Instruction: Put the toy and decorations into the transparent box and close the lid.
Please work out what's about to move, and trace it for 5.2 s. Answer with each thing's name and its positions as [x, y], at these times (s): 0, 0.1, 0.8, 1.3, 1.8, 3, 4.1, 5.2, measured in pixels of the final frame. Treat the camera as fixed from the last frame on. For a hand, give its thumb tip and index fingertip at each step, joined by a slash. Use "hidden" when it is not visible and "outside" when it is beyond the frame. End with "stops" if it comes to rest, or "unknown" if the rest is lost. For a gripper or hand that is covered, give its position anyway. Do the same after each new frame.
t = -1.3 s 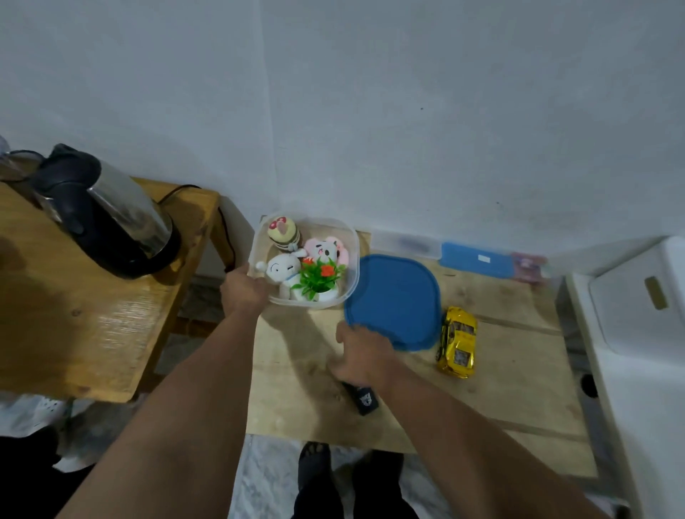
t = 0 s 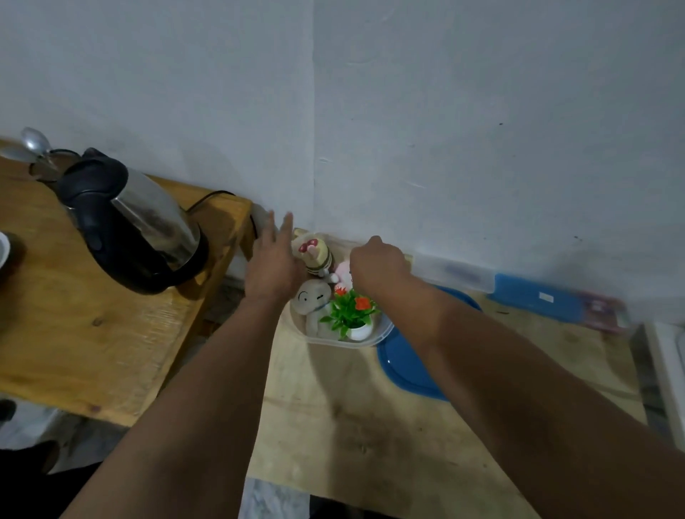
layered toy cake: [315, 255] [315, 255] [321, 260] [330, 257] [319, 260] [333, 262] [327, 264] [324, 264]
blue plastic box lid: [420, 348] [420, 348] [420, 348] [420, 348] [420, 348] [420, 348] [420, 348] [441, 345]
left hand: [298, 257]/[287, 214] [308, 247]/[305, 211] [300, 249]/[305, 248] [313, 244]/[313, 246] [301, 258]/[306, 257] [295, 251]/[296, 251] [326, 268]/[320, 242] [283, 279]/[280, 266]
right hand: [363, 277]/[363, 263] [364, 276]/[363, 262] [362, 270]/[359, 251] [344, 272]/[353, 265] [320, 274]/[332, 249] [322, 269]/[332, 257] [340, 261]/[344, 263] [477, 338]/[485, 320]

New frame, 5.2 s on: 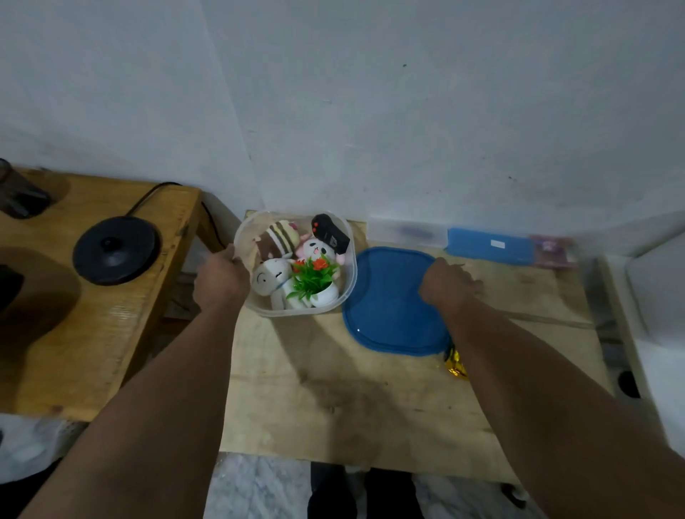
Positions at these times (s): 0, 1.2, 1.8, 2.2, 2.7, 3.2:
blue plastic box lid: [397, 301] [316, 191] [289, 264] stops
left hand: [233, 257]/[230, 246] [234, 273]/[231, 250] [219, 251]/[228, 264] [236, 268]/[222, 258] [247, 280]/[234, 248] [238, 253]/[233, 253]
right hand: [433, 290]/[441, 273] [339, 194]/[334, 185] [344, 297]/[324, 303] [339, 280]/[328, 259] [340, 241]/[349, 233] [331, 237]/[348, 261]

